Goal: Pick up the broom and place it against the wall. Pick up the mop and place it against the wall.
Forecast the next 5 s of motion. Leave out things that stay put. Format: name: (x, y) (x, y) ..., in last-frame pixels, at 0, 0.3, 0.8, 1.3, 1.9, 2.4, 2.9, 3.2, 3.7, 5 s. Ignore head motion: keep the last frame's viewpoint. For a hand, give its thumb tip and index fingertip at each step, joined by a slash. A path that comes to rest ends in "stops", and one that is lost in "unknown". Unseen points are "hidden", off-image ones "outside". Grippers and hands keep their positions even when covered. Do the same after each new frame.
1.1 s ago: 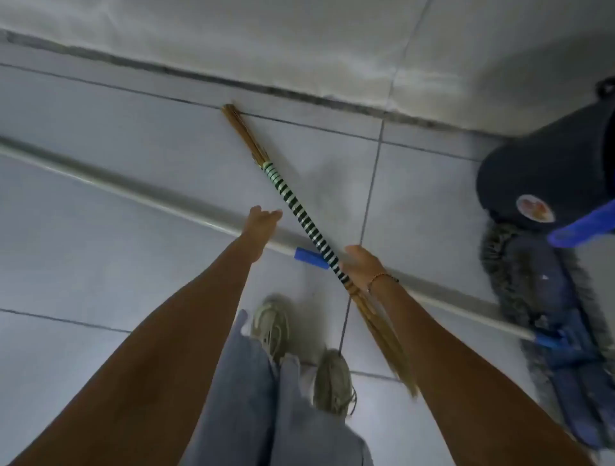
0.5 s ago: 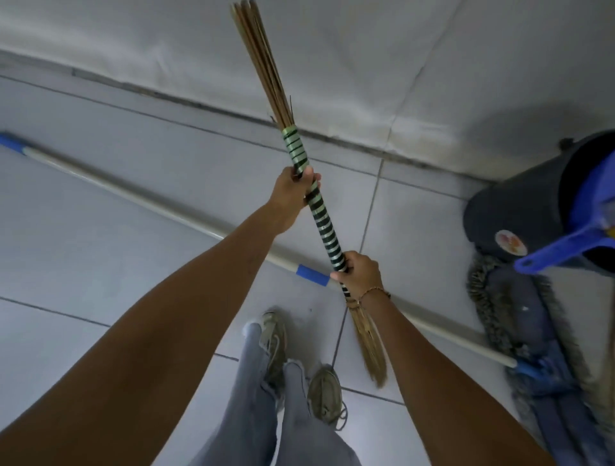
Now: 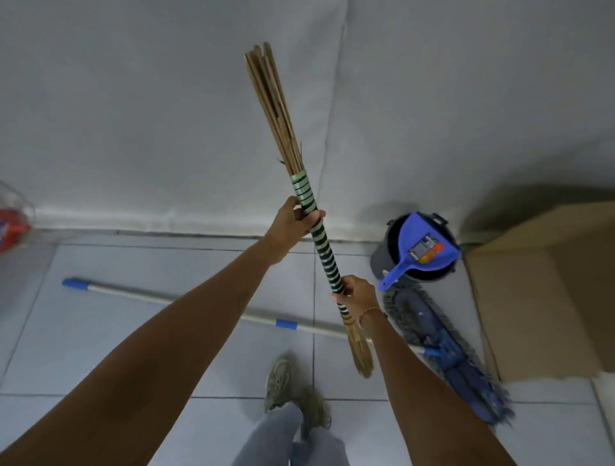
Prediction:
stick broom with green striped grip: (322, 245) (383, 232) (595, 339) outside outside outside outside outside stops
left hand: (317, 214)/(312, 208) (399, 203)/(397, 188) outside outside outside outside outside outside outside outside
right hand: (332, 298)/(337, 289) (375, 301)/(381, 294) (556, 407)/(560, 400) outside outside outside outside outside outside (482, 434)/(478, 434)

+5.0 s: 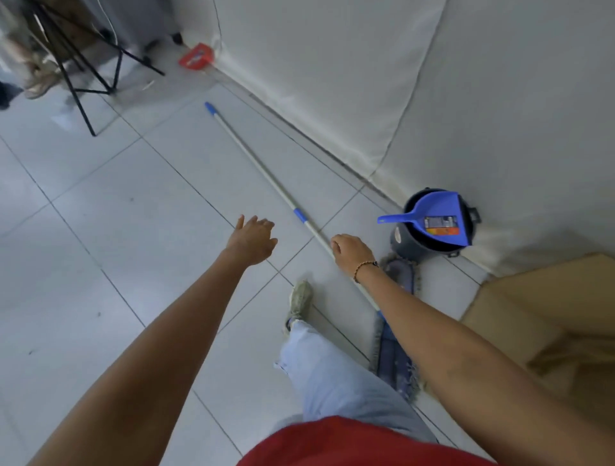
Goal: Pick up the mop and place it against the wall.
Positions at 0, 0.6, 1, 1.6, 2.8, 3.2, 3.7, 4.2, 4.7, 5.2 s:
blue flat mop with white handle: (300, 215) (300, 215) (300, 215) (299, 213) (417, 130) (498, 200) outside outside outside outside
left hand: (274, 237)/(269, 222) (253, 169)/(256, 166) (256, 143)/(257, 145) (281, 185)/(278, 189) (512, 14)/(513, 11) outside outside outside outside outside
right hand: (336, 243)/(336, 251) (316, 186)/(315, 194) (314, 165)/(311, 171) (300, 226)/(309, 225) (398, 159)/(403, 153) (470, 218)/(477, 216) outside outside outside outside

